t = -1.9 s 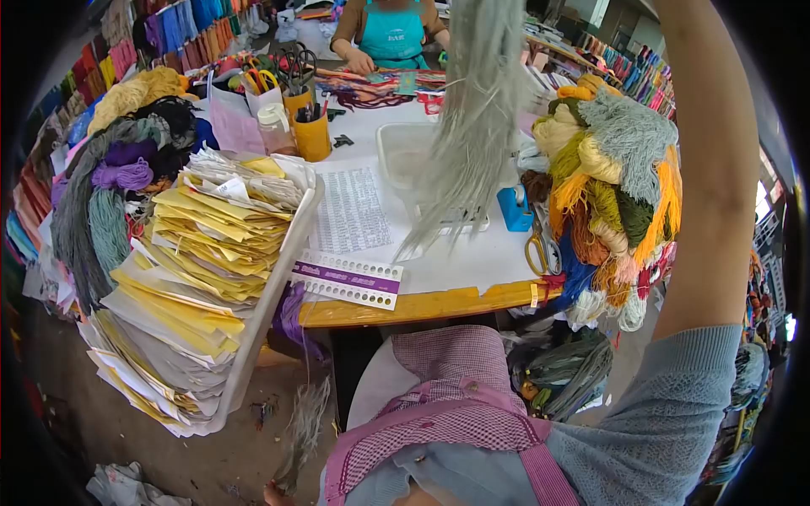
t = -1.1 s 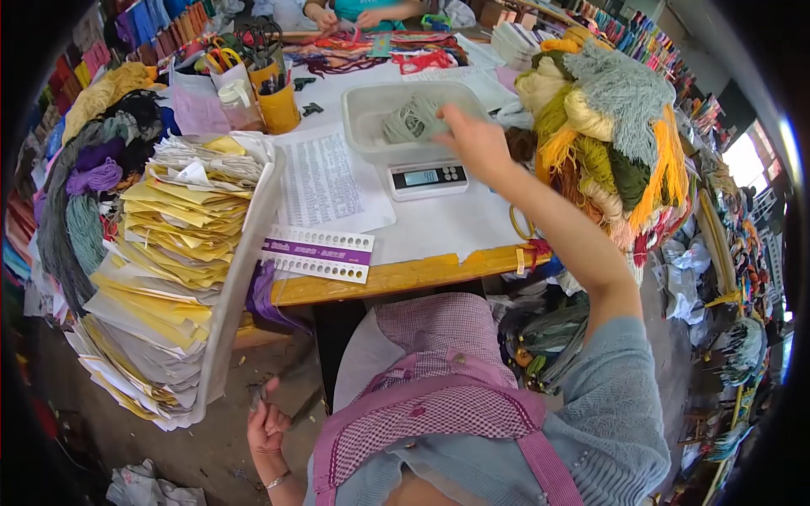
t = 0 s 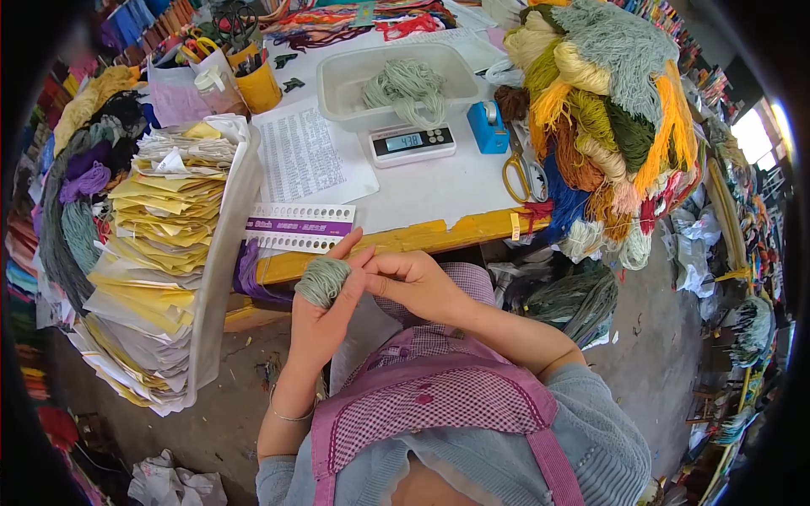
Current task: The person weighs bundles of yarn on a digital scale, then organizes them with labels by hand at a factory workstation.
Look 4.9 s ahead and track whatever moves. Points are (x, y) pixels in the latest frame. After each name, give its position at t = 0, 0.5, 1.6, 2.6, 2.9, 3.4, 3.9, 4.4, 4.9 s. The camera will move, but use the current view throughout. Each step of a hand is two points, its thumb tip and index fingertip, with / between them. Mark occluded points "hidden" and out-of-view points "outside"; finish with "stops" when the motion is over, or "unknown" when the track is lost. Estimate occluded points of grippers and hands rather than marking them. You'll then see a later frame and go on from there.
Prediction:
sage green yarn bundle: (405, 87) (405, 87) (427, 423) (410, 313) (381, 343) (370, 312) (379, 314) (406, 302) (637, 300)
sage green yarn skein: (323, 282) (308, 287) (240, 406) (363, 286) (360, 287) (322, 280) (317, 288) (347, 293) (376, 312)
small yellow and white label: (515, 225) (515, 225) (515, 225) (508, 223) (469, 235) (374, 265) (389, 300) hidden hidden
left hand: (361, 279)/(365, 252) (309, 263)/(332, 263) (254, 400)/(236, 305) (412, 299)/(408, 240) (406, 303)/(405, 230) (375, 293)/(363, 218) (375, 304)/(376, 283) (405, 305)/(408, 268) (349, 271)/(359, 278)
right hand: (365, 284)/(357, 285) (390, 230)/(383, 239) (570, 461)/(567, 424) (512, 241)/(510, 245) (444, 286)/(434, 278) (390, 271)/(390, 244) (395, 288)/(392, 287) (433, 293)/(423, 289) (744, 260)/(737, 261)

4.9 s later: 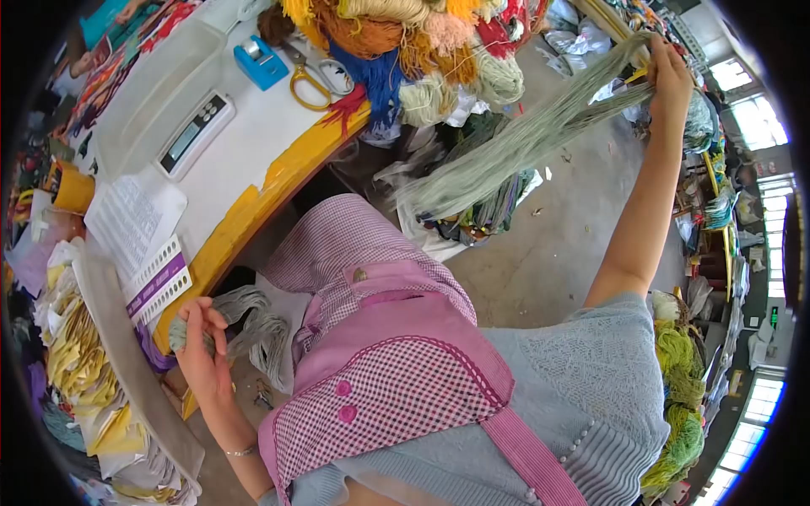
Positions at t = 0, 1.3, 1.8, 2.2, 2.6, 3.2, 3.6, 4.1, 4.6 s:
sage green yarn skein: (240, 323) (267, 309) (146, 328) (181, 359) (163, 362) (197, 401) (242, 496) hidden hidden
left hand: (191, 305)/(205, 304) (229, 387)/(250, 357) (119, 391)/(86, 384) (108, 489)/(109, 479) (142, 458)/(123, 409) (160, 437)/(153, 414) outside unknown
right hand: (651, 38)/(641, 43) (201, 340)/(237, 353) (131, 381)/(125, 359) (189, 323)/(180, 316) (133, 456)/(120, 446) (192, 413)/(185, 401) (198, 355)/(195, 346) (225, 246)/(230, 238) unknown

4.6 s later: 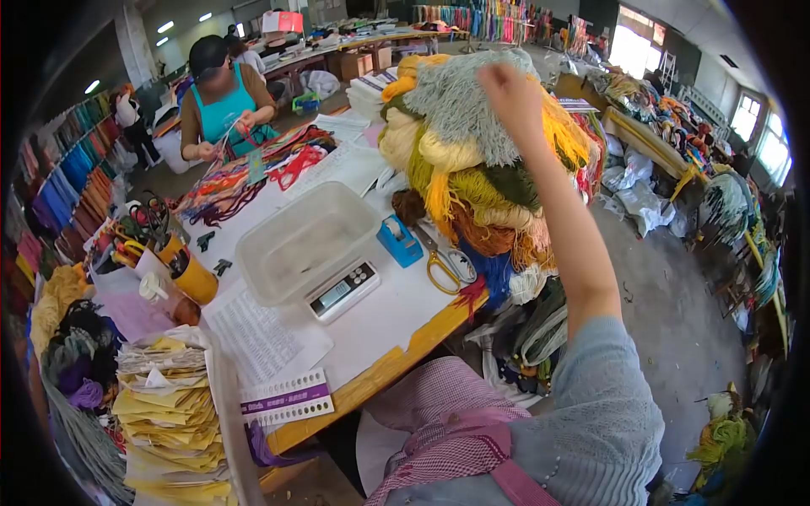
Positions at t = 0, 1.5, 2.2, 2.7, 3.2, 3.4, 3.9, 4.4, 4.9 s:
thick pale gray yarn skein: (466, 101) (356, 340) (322, 363) (356, 381) (351, 396) (364, 431) (384, 462) (367, 435) (367, 468)
right hand: (481, 79)/(489, 81) (492, 411)/(456, 449) (384, 402)/(352, 345) (381, 416)/(371, 366) (398, 413)/(385, 391) (421, 420)/(389, 415) (424, 450)/(395, 440) (398, 426)/(370, 414) (407, 498)/outside

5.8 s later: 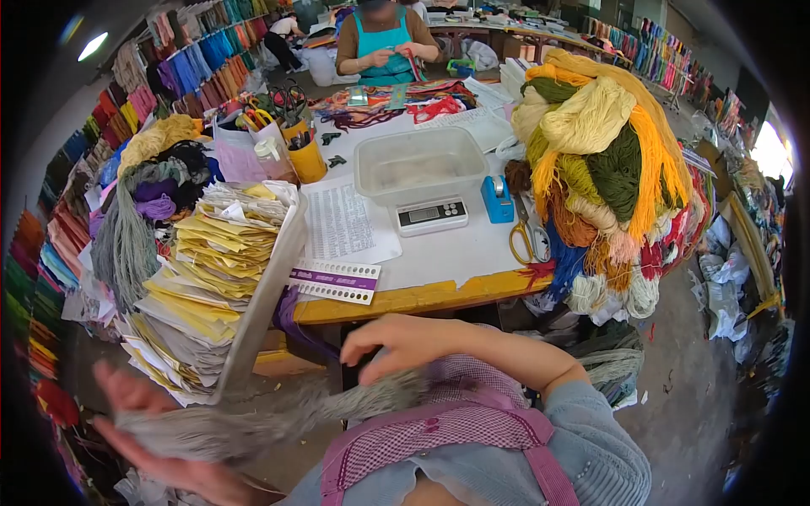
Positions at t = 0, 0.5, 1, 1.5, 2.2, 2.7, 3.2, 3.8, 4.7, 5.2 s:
thick pale gray yarn skein: (240, 428) (313, 368) (315, 350) (269, 374) (292, 340) (293, 325) (296, 318) (292, 333) (263, 398) (282, 455)
purple and white thread card: (334, 280) (334, 280) (334, 280) (334, 280) (327, 282) (311, 278) (312, 281) (327, 282) (327, 281) (334, 285)
left hand: (106, 419)/(107, 359) (274, 334)/(322, 294) (317, 304)/(347, 287) (213, 347)/(230, 345) (294, 307)/(307, 302) (304, 296)/(311, 293) (316, 293)/(323, 295) (299, 308)/(302, 301) (254, 386)/(263, 396) (243, 458)/(253, 456)
right hand: (370, 385)/(349, 361) (325, 372)/(329, 371) (350, 314)/(347, 318) (538, 224)/(537, 224) (340, 276)/(340, 278) (321, 291)/(321, 286) (324, 292)/(321, 287) (328, 301)/(322, 290) (326, 298)/(325, 282) (321, 272)/(326, 264)

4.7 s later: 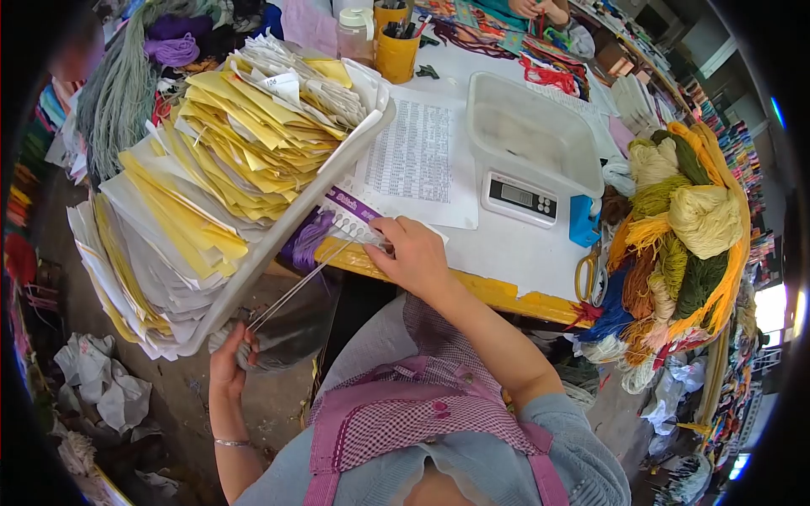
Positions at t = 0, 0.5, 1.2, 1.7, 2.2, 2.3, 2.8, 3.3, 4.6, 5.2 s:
thick pale gray yarn skein: (247, 342) (238, 379) (272, 379) (276, 369) (282, 360) (277, 357) (311, 253) (314, 243) stops
purple and white thread card: (373, 219) (381, 227) (381, 227) (381, 227) (381, 227) (381, 227) (362, 217) (360, 214) (354, 211) (352, 209)
left hand: (239, 324)/(247, 338) (196, 375)/(207, 375) (252, 377)/(260, 384) (264, 366)/(272, 377) (280, 356)/(293, 371) (281, 349)/(297, 366) (346, 245)/(353, 248) (351, 237)/(353, 244) (348, 235)/(349, 238) (349, 234)/(352, 236)
right hand: (372, 246)/(378, 227) (380, 212)/(387, 203) (376, 174)/(384, 166) (379, 173)/(387, 164) (381, 175)/(387, 167) (378, 185)/(385, 175) (376, 253)/(372, 226) (380, 244)/(376, 232) (376, 239)/(375, 231) (374, 239)/(373, 231)

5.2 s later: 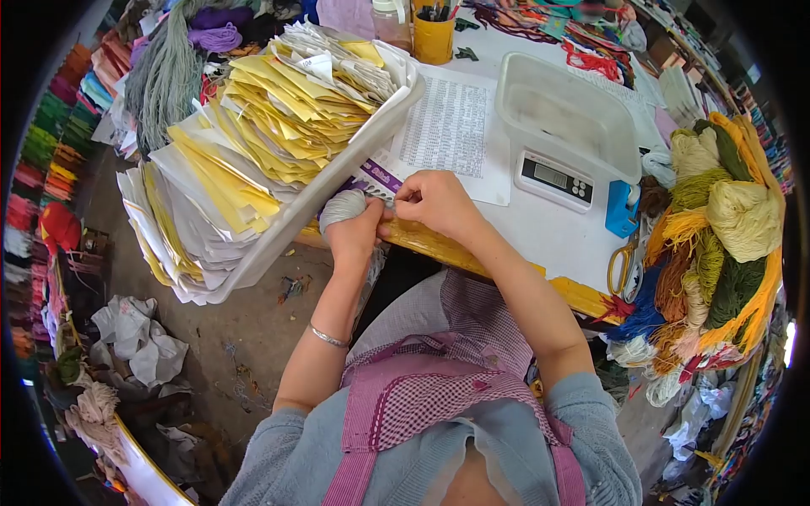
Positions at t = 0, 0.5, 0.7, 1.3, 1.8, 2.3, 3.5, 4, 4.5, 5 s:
thick pale gray yarn skein: (343, 211) (339, 220) (334, 238) (298, 297) (210, 357) (197, 367) (384, 273) (426, 264) (415, 258) (421, 248)
purple and white thread card: (383, 180) (387, 184) (388, 185) (411, 201) (420, 200) (432, 222) stops
left hand: (380, 203)/(382, 205) (374, 218)/(374, 225) (366, 230)/(365, 230) (278, 290)/(283, 284) (119, 375)/(114, 364) (188, 337)/(193, 331) (451, 277)/(457, 267) (491, 270)/(497, 274) (488, 270)/(494, 259) (469, 251)/(474, 252)
right hand: (402, 208)/(403, 201) (397, 219)/(398, 210) (402, 216)/(403, 208) (401, 219)/(404, 212) (400, 223)/(407, 214) (355, 271)/(357, 264) (472, 292)/(465, 293) (521, 285)/(513, 295) (514, 267)/(504, 272) (515, 265)/(518, 261)

